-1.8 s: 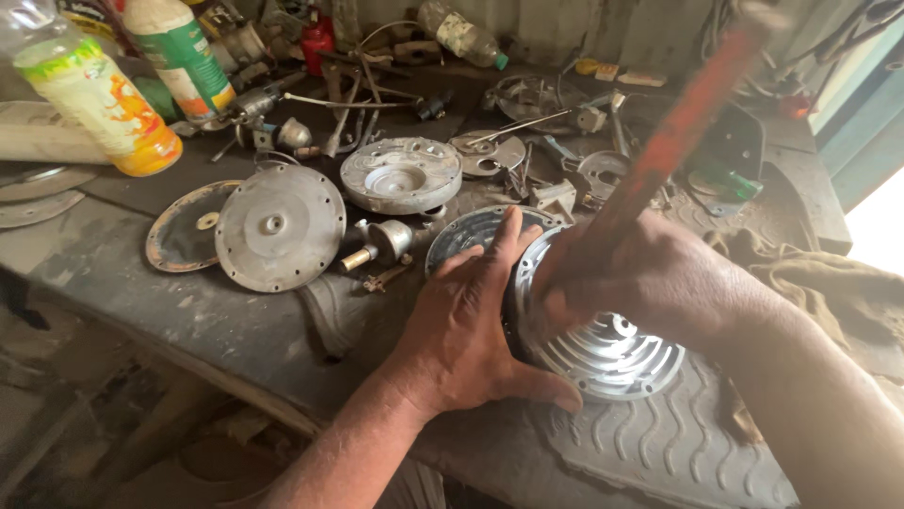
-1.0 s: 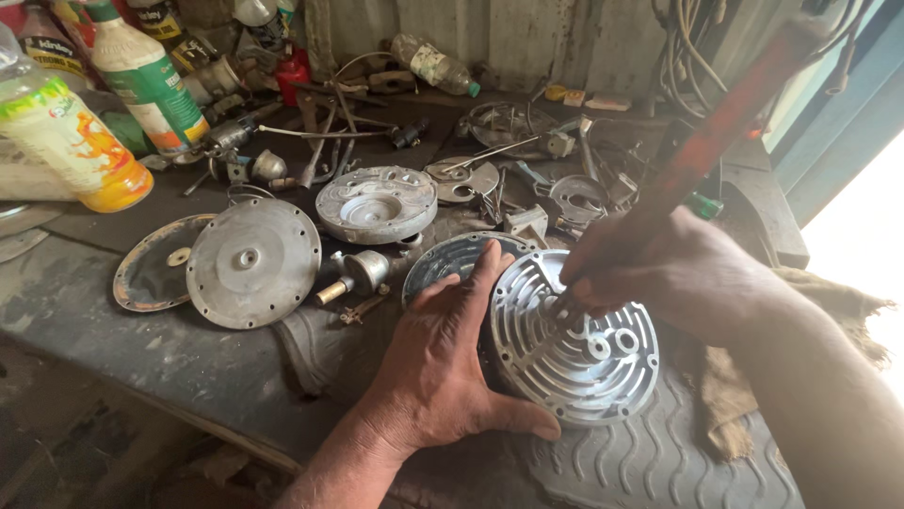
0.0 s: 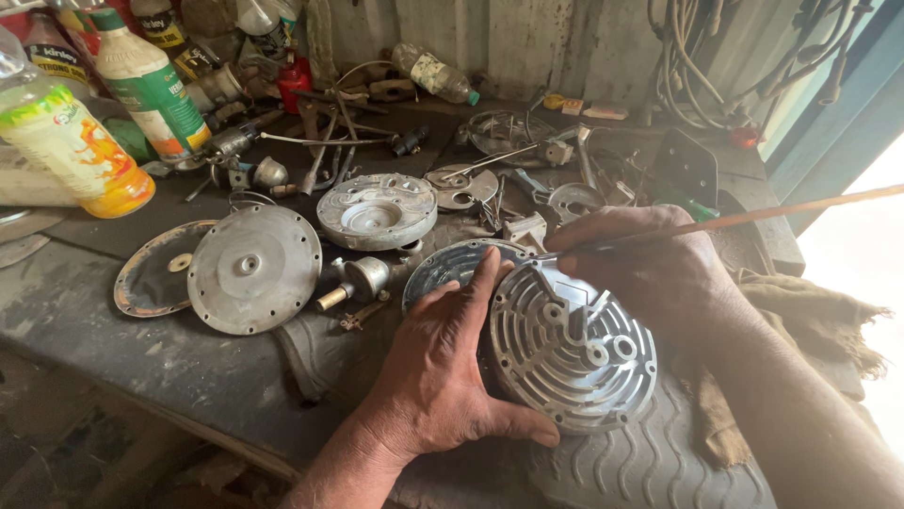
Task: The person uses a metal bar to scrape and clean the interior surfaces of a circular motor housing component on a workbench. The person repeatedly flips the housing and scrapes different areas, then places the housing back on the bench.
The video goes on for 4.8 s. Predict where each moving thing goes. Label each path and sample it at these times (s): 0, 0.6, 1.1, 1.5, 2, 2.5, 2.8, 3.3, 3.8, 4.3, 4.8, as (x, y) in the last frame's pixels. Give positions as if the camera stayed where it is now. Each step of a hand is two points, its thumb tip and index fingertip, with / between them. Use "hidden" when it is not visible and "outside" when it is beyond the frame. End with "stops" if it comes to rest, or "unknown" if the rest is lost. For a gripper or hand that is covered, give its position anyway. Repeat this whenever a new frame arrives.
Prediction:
long flat red metal bar: (720, 222) (732, 217) (745, 224) (763, 161) (772, 226) (753, 212) (728, 209) (707, 221) (701, 219) (844, 224) (841, 210)
left hand: (547, 444)/(484, 244) (549, 444)/(485, 244) (550, 444)/(485, 242) (548, 448)/(495, 254) (555, 446)/(501, 252) (556, 443)/(500, 246) (555, 442)/(499, 247) (557, 445)/(497, 245) (556, 432)/(496, 245) (551, 505)/(540, 453) (658, 497)/(613, 342)
right hand: (567, 274)/(557, 258) (582, 293)/(560, 278) (592, 303)/(563, 288) (657, 244)/(636, 229) (661, 272)/(650, 262) (634, 286)/(630, 274) (624, 292)/(610, 283) (613, 309)/(608, 294) (621, 311)/(610, 297) (727, 230)/(719, 215) (691, 227)/(685, 216)

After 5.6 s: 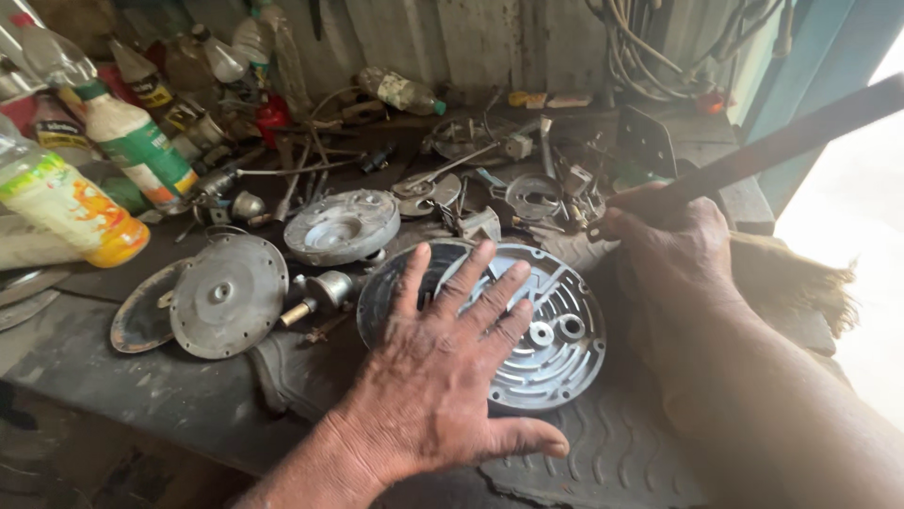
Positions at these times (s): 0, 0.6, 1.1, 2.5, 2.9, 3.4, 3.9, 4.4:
long flat red metal bar: (749, 160) (736, 158) (740, 164) (723, 171) (717, 169) (725, 170) stops
left hand: (556, 452)/(520, 304) (528, 440)/(489, 293) (545, 445)/(489, 299) (606, 506)/(544, 335) (575, 505)/(527, 346) (521, 480)/(493, 321) (517, 429)/(470, 297) (491, 427)/(471, 358)
right hand: (611, 221)/(615, 207) (608, 226)/(610, 209) (613, 226)/(611, 211) (606, 232)/(607, 216) stops

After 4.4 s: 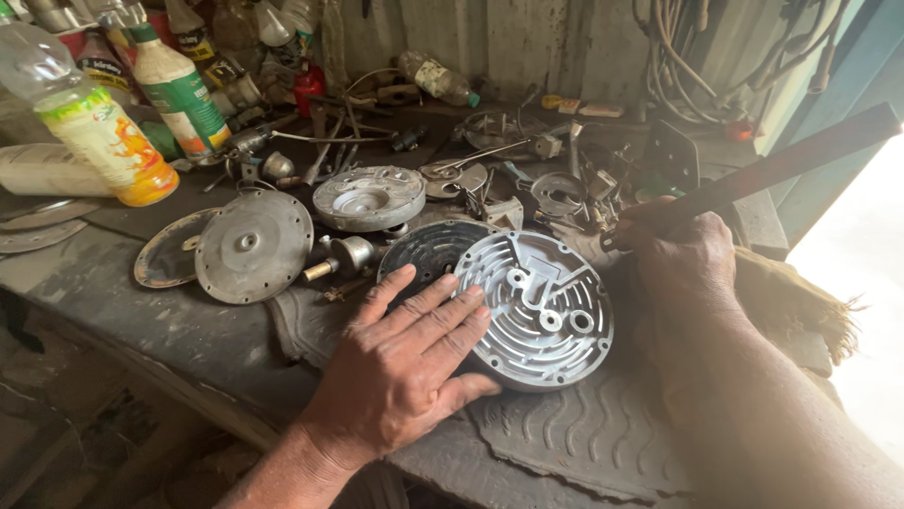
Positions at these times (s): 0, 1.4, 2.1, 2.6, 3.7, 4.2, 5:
long flat red metal bar: (750, 178) (752, 174) (772, 178) (784, 164) (665, 182) (653, 184) (718, 162)
round finned aluminium housing plate: (533, 310) (583, 269) (596, 410) (594, 394) (643, 400) (635, 399) (630, 363)
left hand: (492, 390)/(482, 323) (554, 289)/(553, 189) outside/(609, 396) (570, 486)/(495, 307) (600, 483)/(523, 312) (596, 475)/(510, 311) (574, 407)/(510, 305)
right hand: (625, 231)/(625, 216) (621, 216)/(628, 210) (640, 213)/(637, 208) (633, 212)/(633, 202) (596, 313)/(579, 288) (568, 291)/(565, 276) (617, 260)/(615, 248)

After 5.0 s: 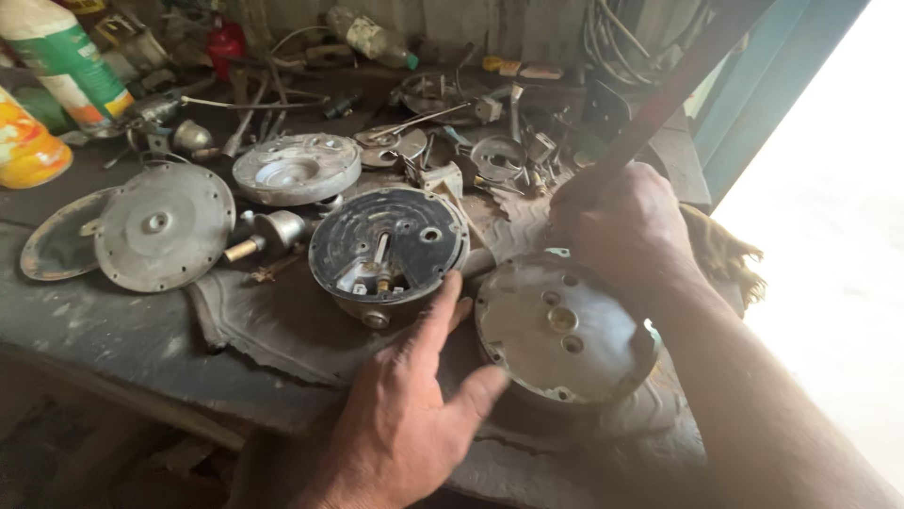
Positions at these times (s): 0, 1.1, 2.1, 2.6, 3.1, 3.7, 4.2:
long flat red metal bar: (657, 113) (669, 137) (696, 140) (704, 139) (733, 124) (693, 141) (681, 129)
round metal housing body with black face: (388, 250) (386, 246) (344, 207) stops
left hand: (519, 370)/(454, 271) (528, 356)/(516, 227) (558, 418)/(503, 236) (490, 135)/(507, 141) (454, 145)/(501, 166) (467, 147)/(515, 175) (461, 148)/(511, 169)
right hand: (562, 219)/(559, 207) (569, 214)/(564, 206) (578, 194)/(573, 187) (587, 191)/(583, 185) (607, 180)/(608, 169) (595, 197)/(595, 190) (576, 207)/(575, 202)

